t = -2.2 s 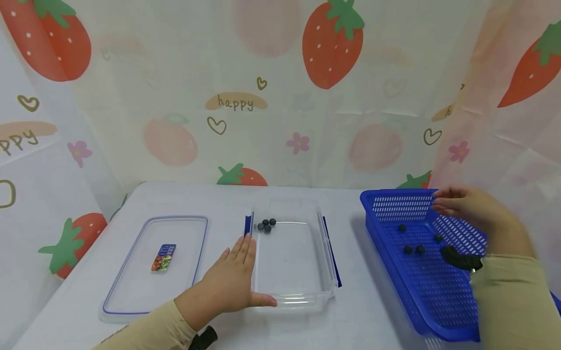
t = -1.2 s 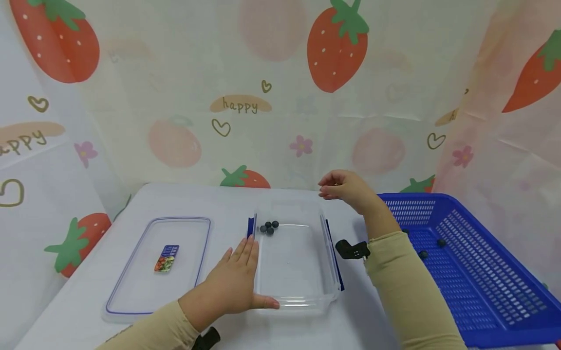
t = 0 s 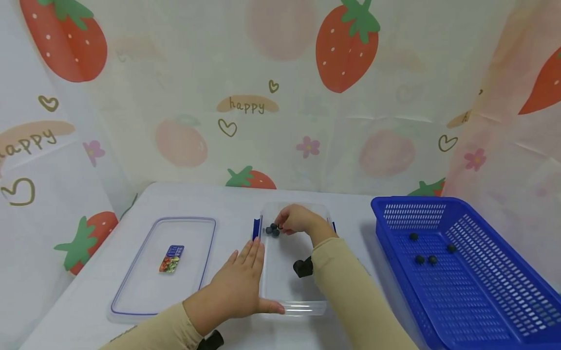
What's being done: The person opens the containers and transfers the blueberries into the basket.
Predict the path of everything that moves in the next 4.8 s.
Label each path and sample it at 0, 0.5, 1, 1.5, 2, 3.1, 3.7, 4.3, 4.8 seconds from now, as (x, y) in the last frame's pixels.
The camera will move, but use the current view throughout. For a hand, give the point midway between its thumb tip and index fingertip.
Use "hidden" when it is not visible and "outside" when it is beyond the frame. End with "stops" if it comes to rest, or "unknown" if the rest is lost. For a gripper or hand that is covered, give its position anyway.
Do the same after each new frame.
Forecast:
blueberry: (275, 233) (276, 235) (278, 238) (277, 220) (294, 202) (419, 216) (420, 257) hidden hidden
right hand: (276, 223) (276, 232) (275, 235) (275, 218) (289, 202) (402, 214) (407, 250) (408, 260) (413, 246)

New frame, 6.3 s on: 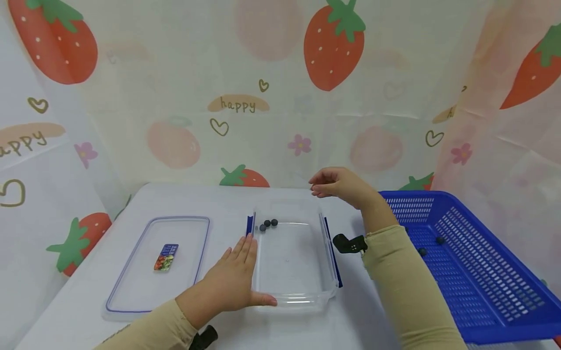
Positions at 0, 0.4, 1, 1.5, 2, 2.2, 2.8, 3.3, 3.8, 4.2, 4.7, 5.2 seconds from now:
blueberry: (262, 227) (262, 227) (262, 227) (262, 227) (261, 232) (260, 234) (259, 229) (277, 202) (313, 181) (364, 184) (417, 206) (445, 238)
right hand: (306, 187) (276, 194) (265, 218) (264, 226) (260, 231) (260, 232) (258, 226) (274, 202) (308, 183) (354, 186) (404, 207) (430, 235)

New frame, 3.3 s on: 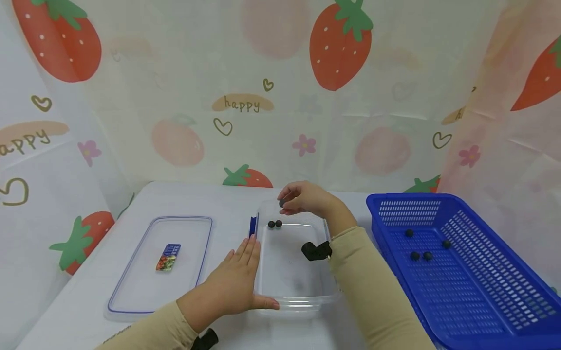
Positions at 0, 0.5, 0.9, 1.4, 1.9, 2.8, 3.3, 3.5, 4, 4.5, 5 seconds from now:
blueberry: (281, 203) (318, 183) (371, 187) (426, 211) (454, 244) (436, 269) stops
right hand: (278, 203) (313, 185) (359, 188) (410, 210) (436, 239) (454, 252) (451, 235) (448, 219) (408, 193) (350, 187) (302, 195)

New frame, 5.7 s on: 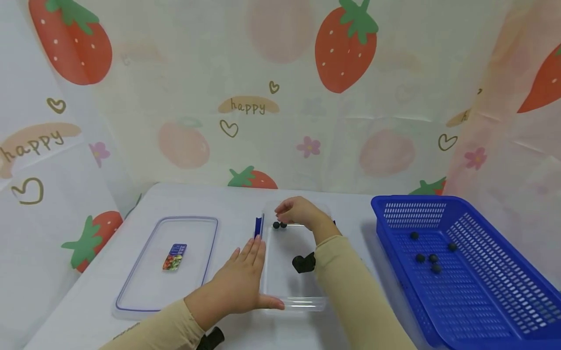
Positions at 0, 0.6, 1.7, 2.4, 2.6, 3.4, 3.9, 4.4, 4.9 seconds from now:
blueberry: (276, 225) (276, 225) (268, 223) (291, 199) (315, 186) (400, 197) (460, 231) (479, 247) (492, 259)
right hand: (275, 213) (276, 223) (265, 224) (288, 200) (309, 188) (386, 197) (441, 230) (459, 244) (470, 253)

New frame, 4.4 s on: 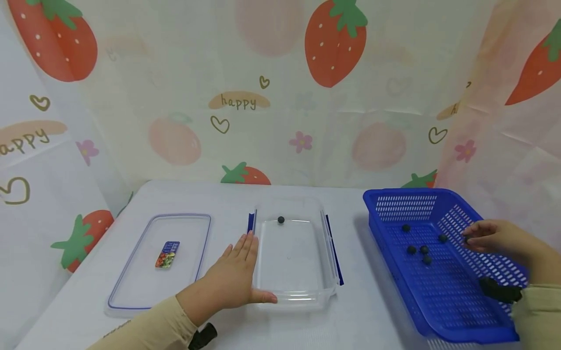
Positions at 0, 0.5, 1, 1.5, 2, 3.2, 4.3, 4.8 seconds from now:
blueberry: (465, 238) (478, 250) (413, 274) stops
blueberry: (280, 220) (280, 220) (280, 220) (280, 220) (280, 220) (280, 220) (272, 220) (264, 223)
right hand: (448, 236) (459, 244) (460, 240) (441, 210) (383, 190) (283, 203) (271, 219) (262, 222)

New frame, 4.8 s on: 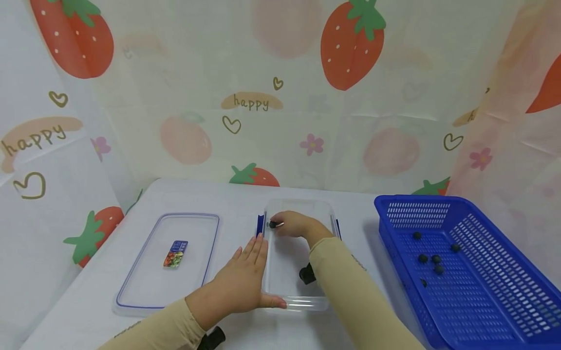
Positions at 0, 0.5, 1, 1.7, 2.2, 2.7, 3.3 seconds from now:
blueberry: (273, 225) (269, 229) (293, 204) (409, 205) (460, 243) (477, 258) (466, 292)
right hand: (271, 223) (266, 222) (289, 203) (395, 206) (442, 238) (457, 253) unknown

